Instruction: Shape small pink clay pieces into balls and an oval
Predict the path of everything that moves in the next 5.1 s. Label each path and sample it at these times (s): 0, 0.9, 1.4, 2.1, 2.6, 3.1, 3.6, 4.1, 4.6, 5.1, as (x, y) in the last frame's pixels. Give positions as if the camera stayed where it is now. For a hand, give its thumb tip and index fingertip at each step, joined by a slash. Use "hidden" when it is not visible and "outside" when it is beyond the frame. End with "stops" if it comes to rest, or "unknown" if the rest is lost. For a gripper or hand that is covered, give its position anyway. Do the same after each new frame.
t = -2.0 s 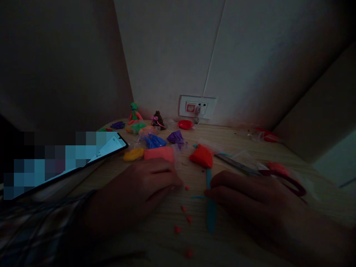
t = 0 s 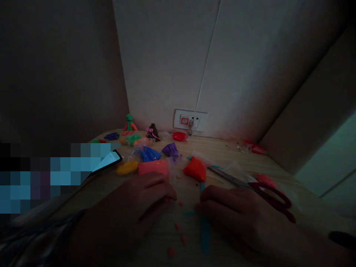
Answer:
short blue plastic clay tool: (190, 212) (193, 220) stops
right hand: (216, 206)/(203, 225) (209, 215)/(203, 233) (207, 217)/(204, 233) (210, 218)/(207, 236) (207, 214)/(207, 235) (207, 214)/(205, 235) (212, 208)/(206, 235) (210, 211)/(207, 236) (211, 208)/(207, 237) (207, 217)/(207, 235)

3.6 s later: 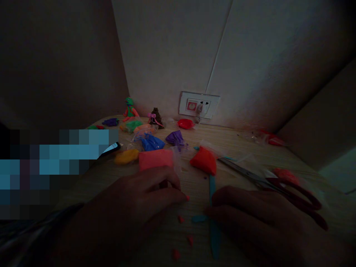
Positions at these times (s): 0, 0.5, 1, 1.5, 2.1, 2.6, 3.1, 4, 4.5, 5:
short blue plastic clay tool: (200, 219) (200, 219) (200, 219) (200, 219) (200, 219) (200, 218) (202, 197) (196, 216) (199, 216) (200, 211)
left hand: (174, 191)/(183, 208) (165, 183)/(182, 198) (167, 194)/(181, 215) (178, 207)/(178, 215) (167, 195)/(175, 220) (180, 193)/(177, 218) (179, 193)/(185, 217) (171, 202)/(175, 224) (185, 218)/(172, 236) (166, 209)/(171, 234)
right hand: (224, 206)/(214, 233) (223, 210)/(215, 234) (223, 207)/(215, 235) (219, 218)/(215, 232) (218, 221)/(214, 234) (226, 211)/(214, 231) (225, 193)/(208, 203) (226, 211)/(208, 227) (230, 209)/(213, 229) (232, 202)/(214, 225)

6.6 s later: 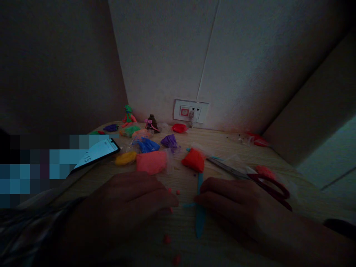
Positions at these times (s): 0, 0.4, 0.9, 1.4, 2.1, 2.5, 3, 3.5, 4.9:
short blue plastic clay tool: (191, 205) (191, 205) (191, 205) (190, 205) (191, 204) (195, 198) (195, 201) (185, 212) (183, 214)
small pink clay oval: (171, 211) hidden hidden hidden hidden hidden (180, 213) stops
left hand: (162, 202)/(171, 207) (165, 215)/(165, 219) (166, 215)/(165, 222) (162, 213)/(173, 218) (171, 203)/(179, 223) (187, 216)/(181, 225) (189, 206)/(181, 217) (180, 201)/(172, 214) (172, 222)/(170, 224)
right hand: (214, 194)/(197, 211) (215, 193)/(198, 211) (215, 195)/(199, 212) (217, 197)/(200, 215) (220, 197)/(206, 220) (231, 193)/(213, 215) (217, 196)/(211, 224) (206, 213)/(194, 224) (200, 223)/(193, 230)

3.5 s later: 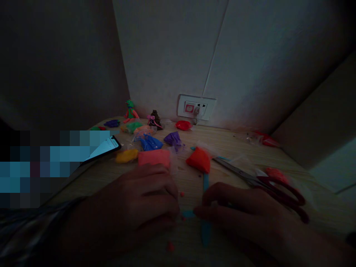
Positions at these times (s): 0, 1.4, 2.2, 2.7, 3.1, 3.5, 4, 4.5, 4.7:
short blue plastic clay tool: (189, 214) (187, 217) (188, 211) (185, 222) (186, 216) (186, 218) (185, 215) stops
left hand: (186, 205)/(177, 217) (177, 229)/(174, 228) (172, 219)/(172, 226) (171, 217)/(170, 231) (170, 212)/(171, 228) (174, 215)/(171, 228) (173, 213)/(170, 228) (172, 207)/(170, 219) (170, 196)/(179, 202)
right hand: (211, 215)/(198, 228) (204, 226)/(197, 234) (226, 211)/(191, 222) (200, 229)/(191, 236) (211, 215)/(193, 226) (201, 217)/(194, 228) (209, 216)/(195, 227) (211, 208)/(192, 224) (211, 214)/(194, 222)

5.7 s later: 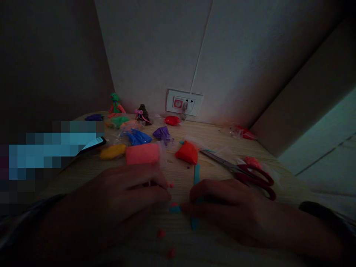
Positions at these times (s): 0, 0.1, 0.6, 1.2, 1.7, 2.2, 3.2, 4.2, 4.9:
short blue plastic clay tool: (175, 209) (176, 209) (175, 206) (175, 205) (176, 209) (179, 196) (193, 165) (175, 208) (176, 209)
left hand: (157, 190)/(167, 206) (158, 192)/(168, 205) (149, 193)/(168, 206) (173, 215)/(180, 208) (155, 198)/(166, 205) (155, 195)/(167, 207) (158, 199)/(167, 206) (151, 208)/(165, 206) (145, 202)/(165, 205)
right hand: (196, 211)/(182, 214) (196, 208)/(183, 213) (192, 206)/(180, 213) (196, 204)/(181, 212) (191, 208)/(184, 220) (204, 191)/(184, 204) (221, 167)/(204, 174) (197, 218)/(178, 215) (197, 200)/(186, 220)

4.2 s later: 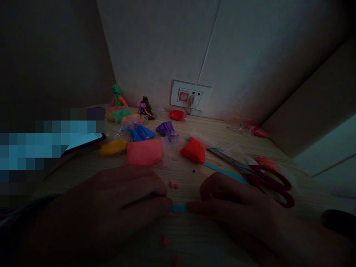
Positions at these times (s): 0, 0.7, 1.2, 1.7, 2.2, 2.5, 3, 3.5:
short blue plastic clay tool: (179, 208) (180, 210) (181, 210) (180, 211) (181, 212) (182, 213) (183, 215) (182, 207)
left hand: (154, 215)/(168, 209) (146, 205)/(169, 206) (152, 215)/(170, 211) (150, 217)/(168, 212) (153, 217)/(169, 211) (152, 217)/(168, 213) (155, 215)/(170, 212) (150, 207)/(167, 210)
right hand: (203, 220)/(182, 217) (203, 202)/(190, 223) (205, 210)/(186, 221) (210, 224)/(188, 227) (204, 215)/(192, 229) (206, 213)/(194, 230) (204, 213)/(194, 234) (213, 208)/(197, 223)

